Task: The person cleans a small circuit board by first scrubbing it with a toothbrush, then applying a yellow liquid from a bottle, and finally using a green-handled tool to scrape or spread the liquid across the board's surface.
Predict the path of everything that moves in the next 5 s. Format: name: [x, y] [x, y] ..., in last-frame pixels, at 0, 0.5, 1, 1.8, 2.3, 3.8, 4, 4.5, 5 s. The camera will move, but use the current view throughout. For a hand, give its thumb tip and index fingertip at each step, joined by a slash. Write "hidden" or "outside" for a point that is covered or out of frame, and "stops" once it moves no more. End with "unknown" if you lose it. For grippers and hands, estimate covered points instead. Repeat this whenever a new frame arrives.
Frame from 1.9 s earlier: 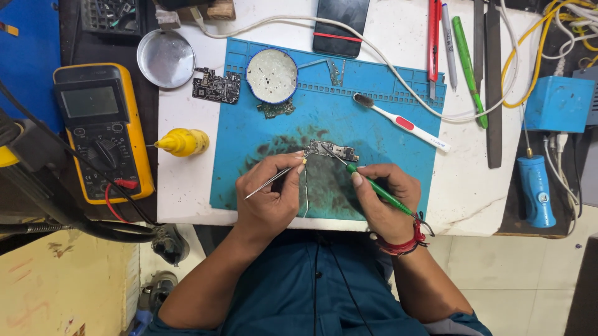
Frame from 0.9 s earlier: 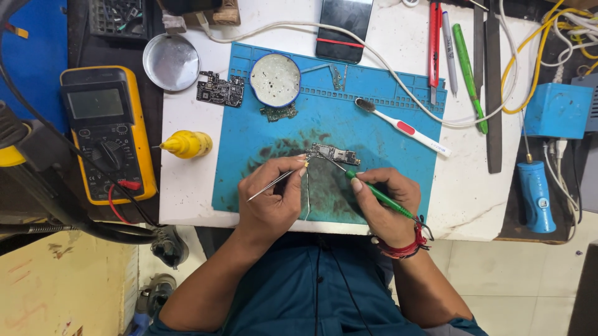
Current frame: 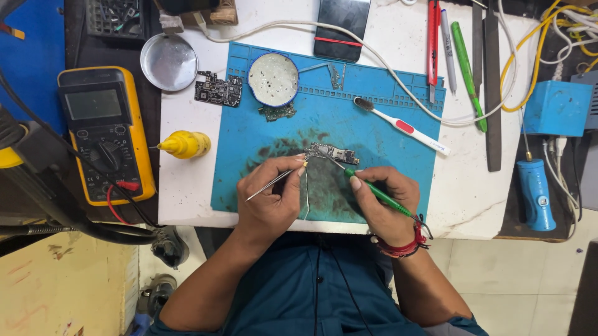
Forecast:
small narrow circuit board: [333, 153] [332, 153] [332, 153] [332, 153] [332, 154] [323, 164] stops
green-handled scraping tool: [370, 188] [370, 185] [370, 187] [371, 187] [372, 185] [370, 174] [378, 188] [374, 192] [374, 192]
right hand: [356, 180]/[358, 175] [358, 179]/[360, 174] [357, 181]/[360, 177] [360, 180]/[361, 177] [360, 178]/[361, 174] [374, 181]/[381, 156] [365, 183]/[368, 176] [361, 184]/[365, 183] [359, 183]/[364, 182]

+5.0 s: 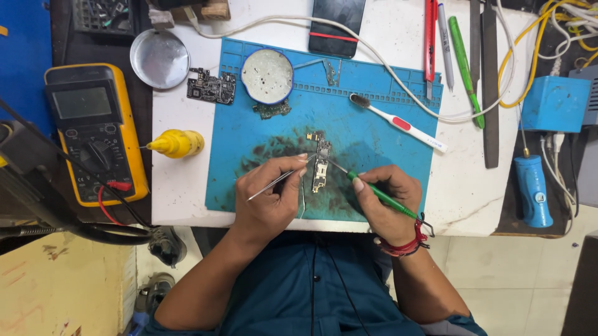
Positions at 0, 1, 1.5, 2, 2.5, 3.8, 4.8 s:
green-handled scraping tool: [373, 189] [371, 189] [372, 184] [371, 183] [333, 194] [364, 205] [362, 200]
metal tweezers: [279, 178] [279, 179] [277, 178] [280, 181] [256, 182] [282, 187] [275, 182]
left hand: [299, 167]/[299, 161] [299, 168]/[298, 163] [299, 168]/[298, 163] [302, 173]/[302, 166] [281, 173]/[272, 164] [305, 176]/[307, 170] [299, 175]/[299, 168]
right hand: [357, 179]/[362, 178] [358, 182]/[362, 182] [362, 177]/[365, 176] [360, 177]/[361, 171] [318, 198]/[315, 177] [355, 202]/[356, 196] [353, 197]/[354, 188]

